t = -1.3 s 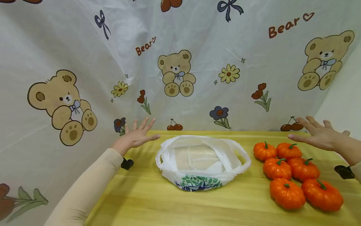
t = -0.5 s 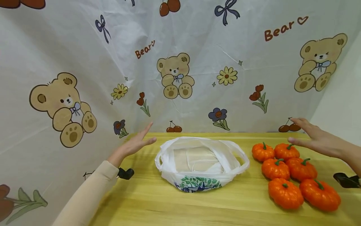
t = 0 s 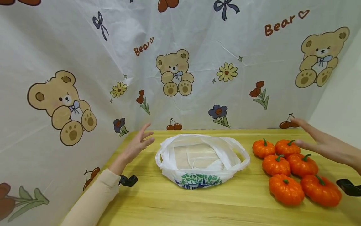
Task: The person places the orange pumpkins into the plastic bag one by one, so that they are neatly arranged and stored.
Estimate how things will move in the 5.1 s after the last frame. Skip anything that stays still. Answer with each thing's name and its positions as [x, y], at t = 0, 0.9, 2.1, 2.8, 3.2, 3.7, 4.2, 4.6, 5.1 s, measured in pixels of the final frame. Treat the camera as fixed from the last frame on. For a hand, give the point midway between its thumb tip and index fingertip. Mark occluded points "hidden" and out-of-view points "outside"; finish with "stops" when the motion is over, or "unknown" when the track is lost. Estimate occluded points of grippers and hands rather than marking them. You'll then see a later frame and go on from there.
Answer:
orange pumpkin: [322, 190] [322, 190] [322, 190] [325, 193] [324, 183] [304, 160] [267, 148] [250, 142] [228, 139]
left hand: [154, 131] [160, 143] [166, 150] stops
right hand: [297, 128] [308, 147] [321, 181] [323, 184] [324, 175] [305, 154] [271, 143] [254, 136] [230, 133]

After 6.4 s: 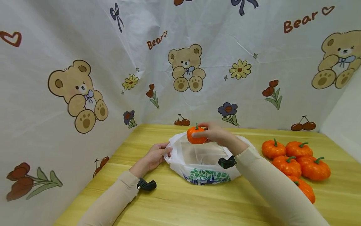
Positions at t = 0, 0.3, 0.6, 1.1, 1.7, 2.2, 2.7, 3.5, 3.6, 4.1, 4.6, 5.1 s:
orange pumpkin: [197, 135] [192, 136] [190, 138] [187, 142] [186, 146] stops
right hand: [196, 131] [192, 133] [189, 134] [186, 138] [186, 140] [188, 139] [190, 140] [198, 143] [199, 144] [219, 146] [253, 150] [282, 161]

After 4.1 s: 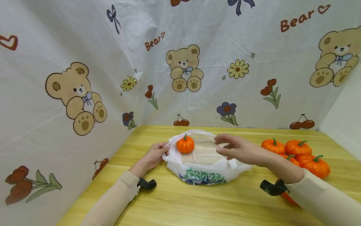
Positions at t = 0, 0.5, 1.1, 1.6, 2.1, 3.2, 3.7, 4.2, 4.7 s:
orange pumpkin: [288, 198] [288, 198] [288, 198] [288, 198] [300, 194] [289, 182] [277, 176] [260, 161] [241, 148]
right hand: [218, 146] [252, 150] [280, 160] [293, 174] [296, 185] [286, 178] [273, 172] [257, 156] [240, 144]

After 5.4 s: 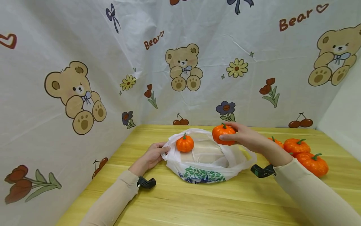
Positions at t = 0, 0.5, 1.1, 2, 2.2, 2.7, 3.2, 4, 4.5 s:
orange pumpkin: [224, 134] [208, 135] [201, 140] [202, 143] stops
right hand: [224, 130] [206, 134] [200, 138] [202, 140] [202, 140] [203, 142] [205, 142] [205, 142] [209, 140]

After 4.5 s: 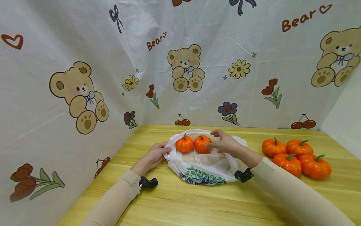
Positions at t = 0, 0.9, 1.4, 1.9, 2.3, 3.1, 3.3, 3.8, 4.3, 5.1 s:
orange pumpkin: [315, 166] [315, 166] [315, 166] [315, 166] [315, 166] [315, 166] [315, 166] [315, 166] [316, 168] [321, 161]
right hand: [211, 141] [225, 147] [248, 147] [274, 142] [293, 142] [315, 147] [317, 152] [317, 159] [315, 164] [322, 157]

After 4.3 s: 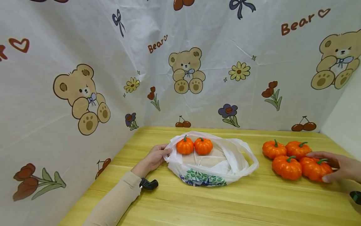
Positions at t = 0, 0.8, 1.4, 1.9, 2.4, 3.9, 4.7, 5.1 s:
orange pumpkin: [316, 169] [321, 163] [314, 150] [292, 143] [270, 140] [221, 141] [219, 149] [220, 148]
right hand: [315, 167] [322, 159] [314, 147] [294, 139] [274, 138] [223, 140] [220, 148] [222, 148]

